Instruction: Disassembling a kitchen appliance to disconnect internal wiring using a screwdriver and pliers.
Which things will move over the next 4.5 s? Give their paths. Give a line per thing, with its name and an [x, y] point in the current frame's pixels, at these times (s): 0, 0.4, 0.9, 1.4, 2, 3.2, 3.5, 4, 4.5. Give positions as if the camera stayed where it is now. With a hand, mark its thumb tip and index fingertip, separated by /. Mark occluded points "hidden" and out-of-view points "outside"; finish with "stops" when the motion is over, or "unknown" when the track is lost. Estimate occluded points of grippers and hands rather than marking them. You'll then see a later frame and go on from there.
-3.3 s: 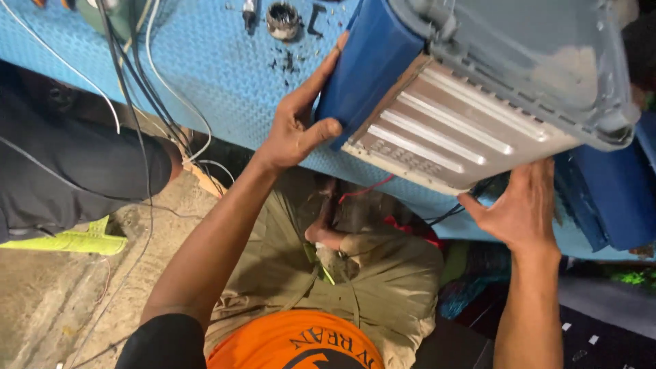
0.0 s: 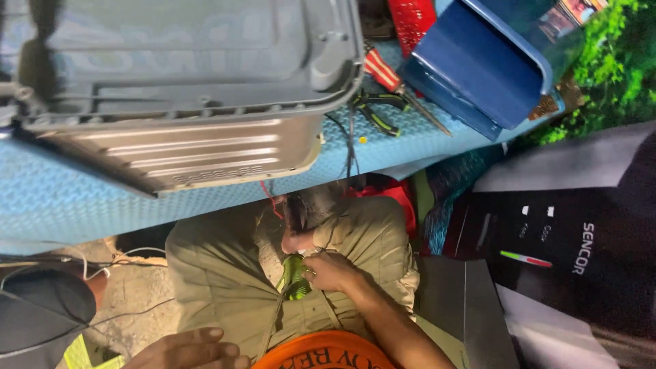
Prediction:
red and white handled screwdriver: [398, 85] [398, 85] [401, 87] [402, 85] [481, 161] [210, 284] [201, 284] [207, 286] [185, 271]
left hand: outside/[246, 368] [257, 352]/[272, 330] [269, 336]/[285, 318] [281, 323]/[296, 312] [309, 324]/[315, 296] [210, 323]/[193, 283] [199, 324]/[180, 284] [197, 334]/[171, 293] [164, 315]/[154, 276]
right hand: [304, 273]/[301, 266] [379, 209]/[369, 205] [440, 124]/[442, 111] [456, 145]/[451, 127] [556, 208]/[545, 196] [180, 241]/[178, 221] [172, 238]/[171, 221] [178, 235]/[177, 214] [172, 228]/[177, 219]

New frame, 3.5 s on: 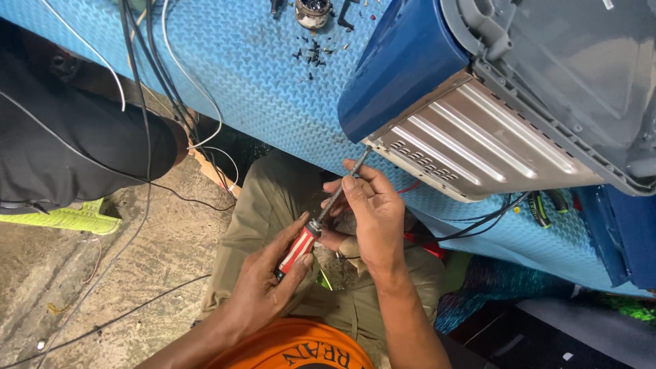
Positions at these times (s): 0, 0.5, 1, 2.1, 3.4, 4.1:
red and white handled screwdriver: [314, 227] [320, 231] [304, 206] [296, 189] [319, 172] [330, 169]
left hand: [308, 259]/[309, 216] [311, 267]/[310, 220] [289, 232]/[295, 196] [299, 202]/[292, 178] [321, 188]/[311, 164] [323, 187]/[312, 159]
right hand: [347, 180]/[342, 164] [350, 180]/[346, 161] [340, 170]/[341, 165] [332, 165]/[329, 165] [428, 248]/[428, 257] [298, 219]/[307, 217]

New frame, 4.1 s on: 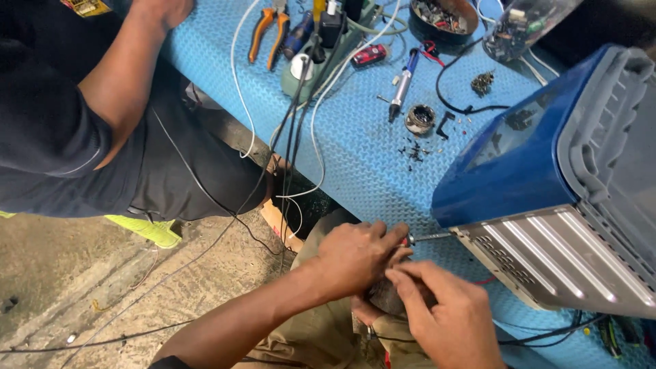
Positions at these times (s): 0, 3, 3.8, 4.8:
red and white handled screwdriver: [408, 241] [388, 230] [401, 237] [401, 238]
orange and black pliers: [272, 26] [336, 335] [442, 343] outside
left hand: [407, 255]/[400, 229] [386, 242]/[383, 218] [398, 249]/[396, 226] [399, 251]/[393, 227]
right hand: [394, 277]/[398, 278] [389, 349]/[369, 299] outside/[447, 335] [513, 361]/[498, 316]

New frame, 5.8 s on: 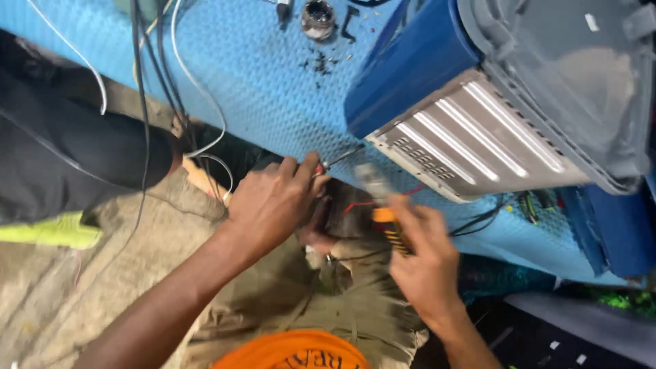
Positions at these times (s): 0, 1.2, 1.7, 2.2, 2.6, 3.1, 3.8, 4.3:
red and white handled screwdriver: [322, 167] [331, 157] [321, 164] [328, 162] [327, 159] [325, 160] [318, 169] [324, 156]
orange and black pliers: [387, 210] [396, 205] [372, 206] [395, 218] [397, 215] [390, 203] [394, 205] [399, 205]
right hand: [412, 240]/[402, 195] [410, 225]/[410, 194] [397, 239]/[379, 196] [407, 240]/[405, 208] [408, 235]/[408, 202] [412, 233]/[402, 192] [417, 234]/[403, 192] [415, 232]/[408, 197]

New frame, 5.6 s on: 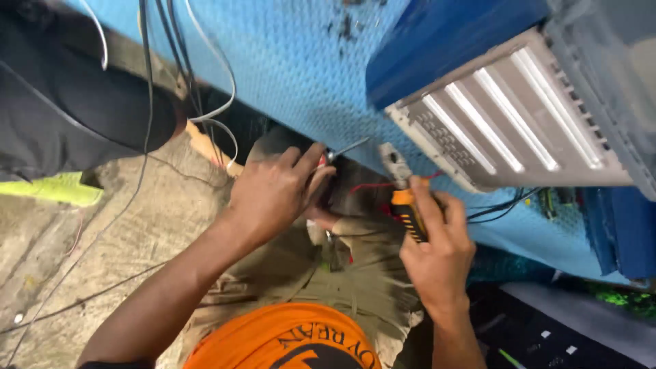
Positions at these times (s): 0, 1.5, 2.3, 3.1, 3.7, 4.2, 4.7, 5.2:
blue and grey appliance with metal panel: [533, 82] [533, 82] [559, 100] [533, 118] stops
red and white handled screwdriver: [328, 157] [325, 184] [383, 90] [343, 208] [356, 202] [361, 208] [363, 211] [365, 211]
orange and black pliers: [406, 193] [446, 252] [537, 224] [536, 278] [500, 274] [428, 234] [529, 263] [496, 232]
left hand: [328, 185]/[323, 155] [326, 193]/[320, 168] [375, 93]/[388, 94] [335, 222]/[339, 190] [353, 218]/[357, 188] [358, 224]/[365, 197] [362, 224]/[367, 199] [366, 223]/[367, 196]
right hand: [421, 240]/[413, 193] [436, 245]/[467, 230] [488, 202]/[544, 204] [498, 267]/[530, 260] [463, 275]/[500, 256] [427, 255]/[446, 224] [468, 253]/[500, 249] [483, 233]/[506, 218]

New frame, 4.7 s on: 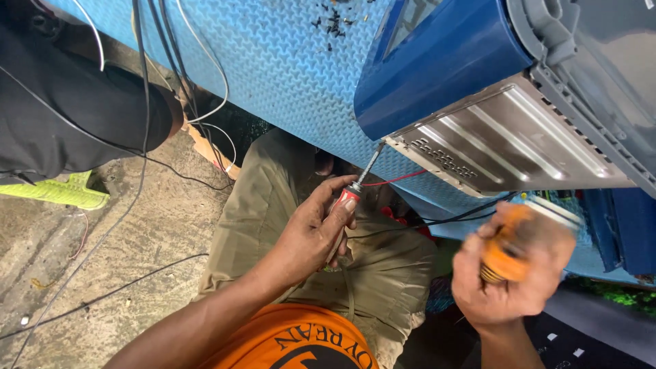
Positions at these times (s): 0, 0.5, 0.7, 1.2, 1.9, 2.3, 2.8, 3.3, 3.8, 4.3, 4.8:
orange and black pliers: [518, 238] [484, 206] [408, 196] [449, 201] [427, 205] [400, 198] [406, 198] [417, 188] [401, 201] [396, 197] [393, 200]
left hand: [351, 202]/[358, 179] [354, 200]/[358, 176] [353, 202]/[358, 178] [352, 198]/[355, 179] [348, 201]/[349, 178] stops
right hand: [458, 230]/[488, 224] [472, 210]/[493, 191] [431, 231]/[414, 184] [441, 215]/[458, 183] [425, 217]/[426, 188] [417, 221]/[404, 189] [418, 213]/[418, 191] [416, 211]/[411, 184] [412, 220]/[408, 189] [392, 222]/[404, 189] [388, 219]/[398, 196]

